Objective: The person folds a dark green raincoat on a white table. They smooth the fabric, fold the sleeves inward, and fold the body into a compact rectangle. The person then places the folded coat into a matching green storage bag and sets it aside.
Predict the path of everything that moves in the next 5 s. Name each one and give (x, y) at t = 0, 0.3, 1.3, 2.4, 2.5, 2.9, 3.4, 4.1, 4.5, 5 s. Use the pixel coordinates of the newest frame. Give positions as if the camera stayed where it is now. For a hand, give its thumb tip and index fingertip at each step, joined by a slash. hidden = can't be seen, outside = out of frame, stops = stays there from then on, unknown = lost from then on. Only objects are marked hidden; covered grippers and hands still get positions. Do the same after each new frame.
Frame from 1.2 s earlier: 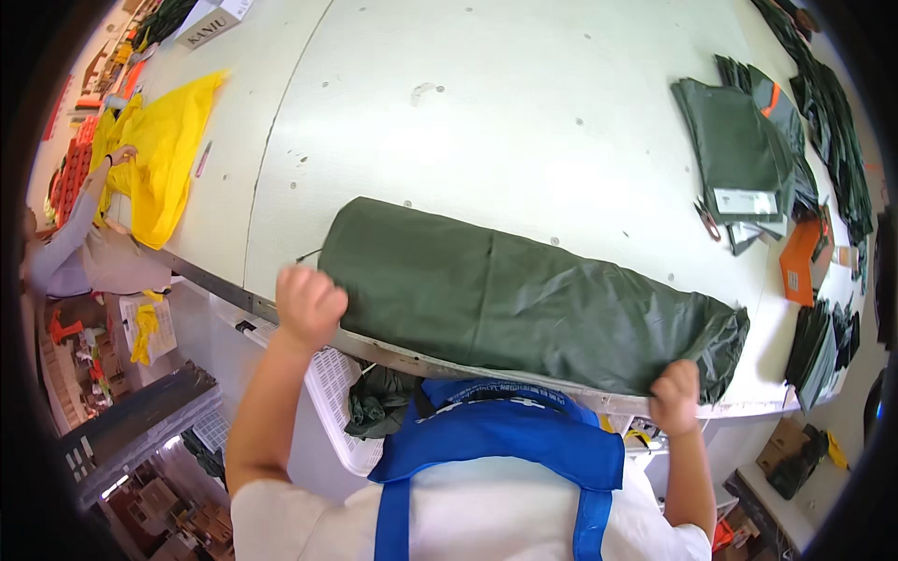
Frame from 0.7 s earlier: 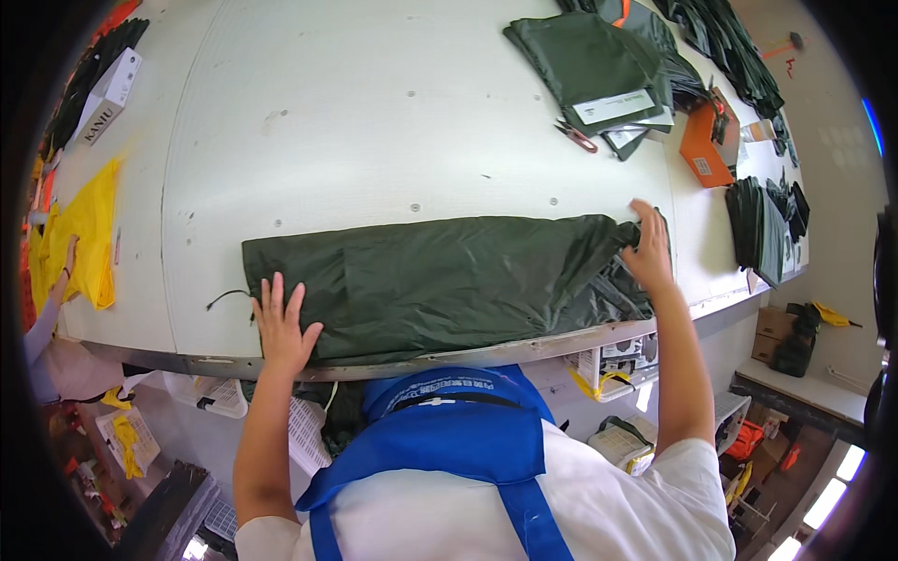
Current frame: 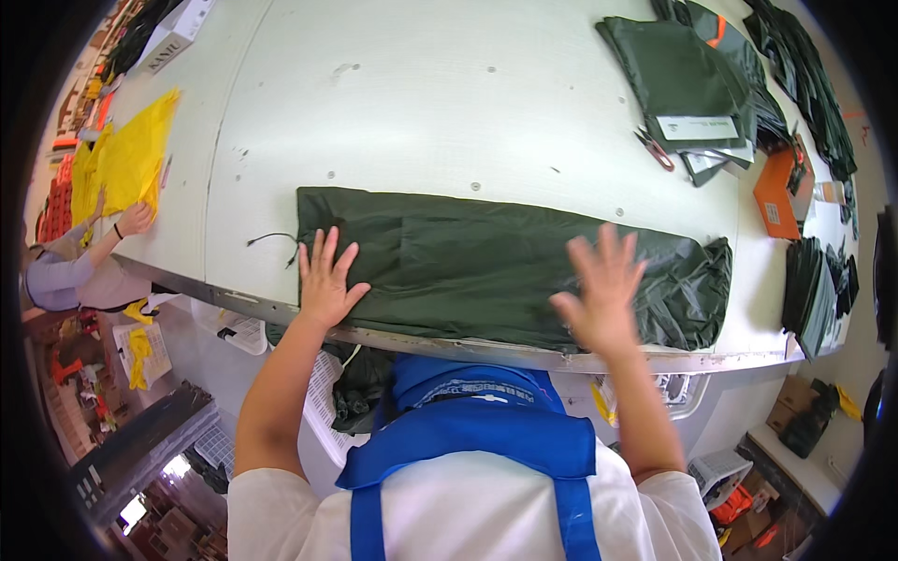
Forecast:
dark green raincoat: (498, 271) (479, 272) (443, 279) (594, 271) (597, 267) (596, 267) (594, 267) (547, 273) (620, 281) (620, 281)
folded dark green rain pants: (811, 299) (811, 299) (811, 299) (811, 299) (811, 299) (808, 301) (776, 327) (756, 318) (457, 272) (466, 261)
left hand: (366, 285)/(354, 245) (365, 286)/(354, 249) (314, 286)/(318, 255) (454, 296)/(467, 252) (452, 293)/(462, 250) unknown
right hand: (568, 293)/(584, 242) (541, 282)/(554, 245) (426, 258)/(455, 223) (774, 302)/(768, 302) (794, 326)/(783, 330) (797, 338)/(793, 335) (746, 364)/(744, 360) (784, 398)/(782, 376) (541, 311)/(575, 271) (544, 293)/(564, 271)

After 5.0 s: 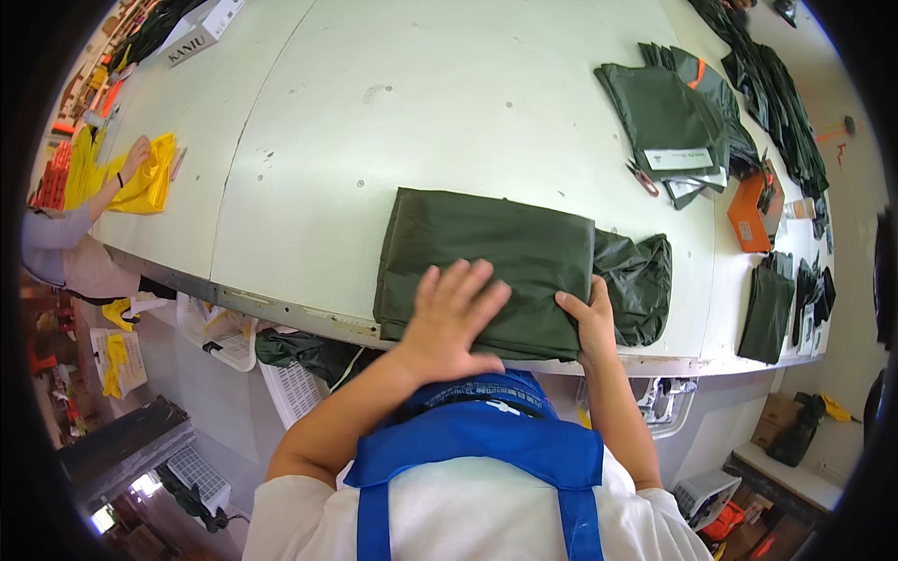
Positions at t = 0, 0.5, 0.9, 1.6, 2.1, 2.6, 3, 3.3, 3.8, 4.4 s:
dark green raincoat: (624, 280) (588, 272) (598, 274) (630, 266) (630, 266) (630, 266) (614, 280) (638, 268) (705, 205) (581, 240)
folded dark green rain pants: (491, 264) (464, 228) (468, 223) (484, 245) (484, 273) (488, 270) (496, 262) (488, 263) hidden hidden
left hand: (486, 339)/(495, 284) (422, 268)/(417, 242) (420, 260)/(415, 238) (446, 279)/(452, 245) (488, 352)/(518, 313) (484, 282)/(487, 236) (513, 316)/(564, 289) (515, 310)/(556, 280) (580, 273)/(586, 238) (457, 315)/(484, 287)
right hand: (558, 293)/(572, 277) (513, 262)/(528, 249) (528, 258)/(533, 256) (502, 337)/(546, 298) (559, 301)/(553, 293) (550, 270)/(573, 254) (662, 294)/(666, 293) (689, 279)/(693, 269) (554, 327)/(563, 261) (500, 364)/(497, 344)

